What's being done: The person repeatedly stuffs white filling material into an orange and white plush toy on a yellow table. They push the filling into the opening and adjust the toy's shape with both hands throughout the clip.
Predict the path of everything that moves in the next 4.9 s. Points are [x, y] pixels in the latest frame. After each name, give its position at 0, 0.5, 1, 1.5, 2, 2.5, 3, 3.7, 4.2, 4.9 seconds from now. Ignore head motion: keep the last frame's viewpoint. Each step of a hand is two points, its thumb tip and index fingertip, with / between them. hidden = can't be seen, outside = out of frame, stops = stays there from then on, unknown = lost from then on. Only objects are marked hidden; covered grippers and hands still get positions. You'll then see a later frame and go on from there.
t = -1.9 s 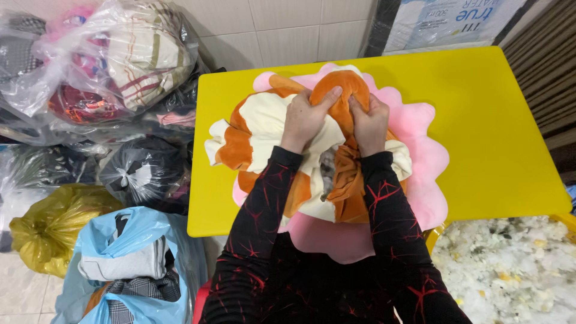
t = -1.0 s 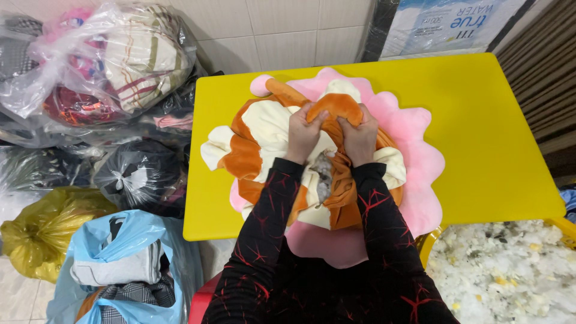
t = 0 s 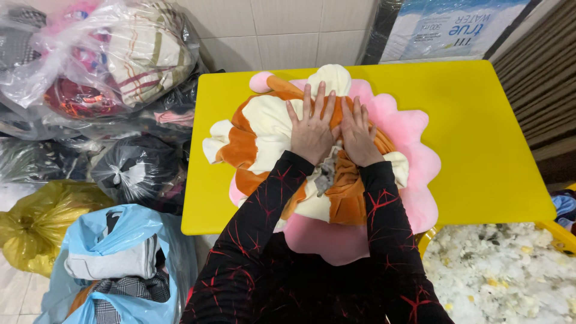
left hand: [342, 126]/[332, 92] [343, 119]/[315, 112] [337, 112]/[326, 94] [334, 114]/[336, 107] [334, 113]/[330, 102] [340, 126]/[342, 107] [345, 115]/[339, 98] [354, 120]/[345, 92] [329, 92]/[328, 106] [332, 109]/[323, 93]
right hand: [344, 122]/[346, 103] [343, 123]/[345, 110] [349, 119]/[356, 96] [350, 109]/[353, 102] [357, 112]/[352, 98] [350, 118]/[352, 108] [342, 117]/[344, 110] [359, 112]/[357, 97] [350, 101]/[350, 92] [341, 115]/[347, 100]

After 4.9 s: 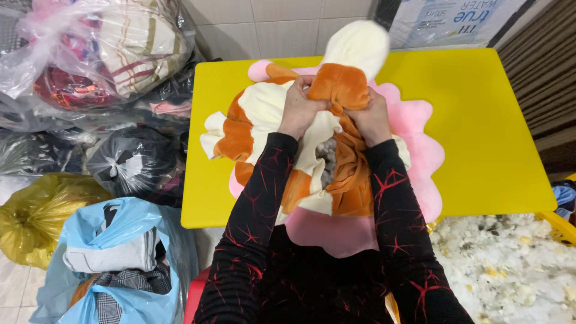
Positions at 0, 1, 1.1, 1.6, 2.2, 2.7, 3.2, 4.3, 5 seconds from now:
left hand: [331, 98]/[322, 82] [339, 93]/[337, 85] [337, 92]/[336, 88] [343, 121]/[344, 112] [330, 96]/[328, 80] [342, 114]/[341, 111] [332, 102]/[334, 95] [337, 119]/[334, 84] [331, 143]/[336, 117]
right hand: [341, 104]/[347, 89] [368, 89]/[358, 90] [383, 82]/[364, 92] [360, 90]/[361, 83] [350, 101]/[354, 78] [367, 71]/[372, 94] [344, 98]/[347, 78] [374, 111]/[380, 106] [363, 100]/[365, 74]

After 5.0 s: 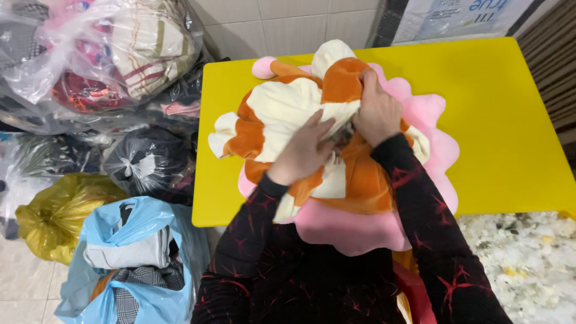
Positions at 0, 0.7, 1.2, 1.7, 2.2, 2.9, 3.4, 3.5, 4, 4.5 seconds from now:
left hand: [332, 144]/[336, 117] [347, 106]/[342, 93] [330, 105]/[335, 94] [327, 87]/[329, 93] [340, 111]/[344, 78] [326, 113]/[300, 75] [305, 151]/[303, 103] [308, 145]/[299, 104] [311, 127]/[310, 120] [313, 98]/[297, 104]
right hand: [365, 99]/[365, 72] [368, 111]/[363, 87] [351, 114]/[352, 101] [358, 104]/[360, 99] [359, 108]/[356, 97] [351, 129]/[386, 83] [364, 76]/[361, 40] [358, 83]/[358, 46] [343, 89]/[343, 53] [334, 123]/[358, 68]

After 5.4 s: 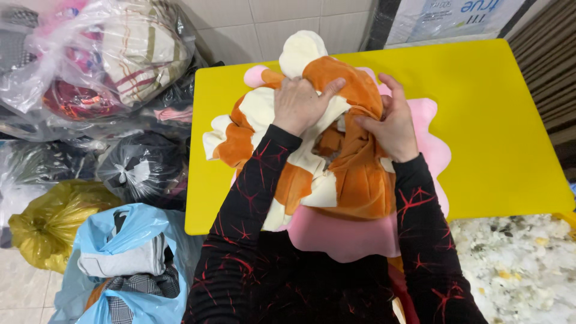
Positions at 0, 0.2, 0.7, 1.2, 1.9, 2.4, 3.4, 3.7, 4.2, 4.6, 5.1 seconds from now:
left hand: [343, 82]/[305, 93] [343, 82]/[341, 73] [334, 104]/[335, 90] [335, 103]/[337, 96] [330, 109]/[331, 97] [340, 107]/[340, 103] [334, 121]/[336, 121] [340, 127]/[335, 111] [337, 136]/[345, 110] [360, 121]/[349, 105] [366, 34]/[346, 23]
right hand: [355, 119]/[377, 75] [374, 118]/[379, 79] [364, 114]/[378, 92] [354, 107]/[362, 99] [354, 124]/[349, 124] [353, 112]/[349, 103] [358, 125]/[375, 102] [360, 116]/[359, 100] [384, 121]/[374, 108] [378, 112]/[380, 98] [373, 77]/[373, 61]

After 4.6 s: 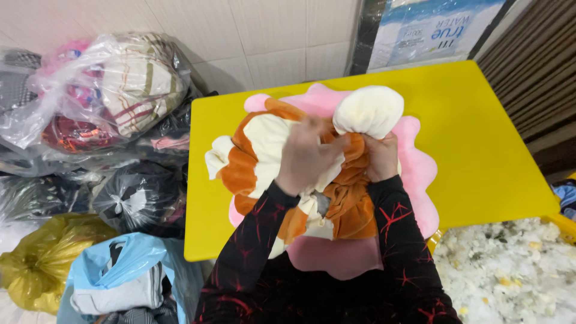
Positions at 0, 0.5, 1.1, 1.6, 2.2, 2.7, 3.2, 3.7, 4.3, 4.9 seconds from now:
orange and white plush toy with pink mane: [319, 176] [317, 169] [315, 177] [316, 178] [306, 149] [306, 149] [306, 149] [306, 149] [294, 157] [300, 170]
clump of white filling: hidden hidden hidden hidden outside outside [514, 317] [332, 153] [295, 148] [291, 161]
left hand: [343, 144]/[331, 129] [342, 62]/[323, 52] [326, 159]/[299, 115] [307, 132]/[299, 113] [455, 312]/[456, 304] outside/[476, 306] [503, 316]/[505, 309] [333, 160]/[340, 145] [291, 165]/[301, 136] [270, 145]/[273, 122]
right hand: [360, 132]/[361, 118] [352, 101]/[351, 86] [361, 145]/[362, 138] [352, 195]/[356, 169] outside outside outside [359, 166]/[354, 158] [323, 165]/[310, 145] [289, 187]/[296, 162]

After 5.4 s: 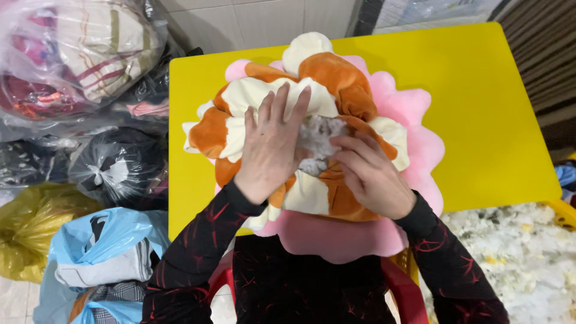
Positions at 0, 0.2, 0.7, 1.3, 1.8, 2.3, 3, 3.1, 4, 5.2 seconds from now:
orange and white plush toy with pink mane: [311, 148] [321, 129] [321, 129] [321, 129] [321, 129] [317, 134] [325, 136] stops
clump of white filling: [317, 143] [326, 120] [326, 120] [326, 120] [326, 120] hidden hidden hidden hidden hidden
clump of white filling: hidden hidden [463, 232] [484, 238] [499, 184] [309, 119] [332, 122] [325, 127] [349, 124] [344, 110]
left hand: [297, 143]/[302, 92] [311, 138]/[318, 82] [468, 272]/[497, 250] [447, 247]/[447, 217] [443, 180]/[435, 144] [289, 127]/[287, 102] [305, 114]/[288, 93] [302, 105]/[293, 104] [355, 144]/[332, 71] [322, 93]/[324, 53]
right hand: [346, 171]/[332, 157] [423, 185]/[423, 167] [447, 243]/[463, 222] [474, 236]/[483, 228] [499, 200]/[515, 179] [314, 145]/[315, 113] [347, 149]/[350, 114] [334, 155]/[333, 122] [373, 127]/[378, 100] [362, 133]/[376, 105]

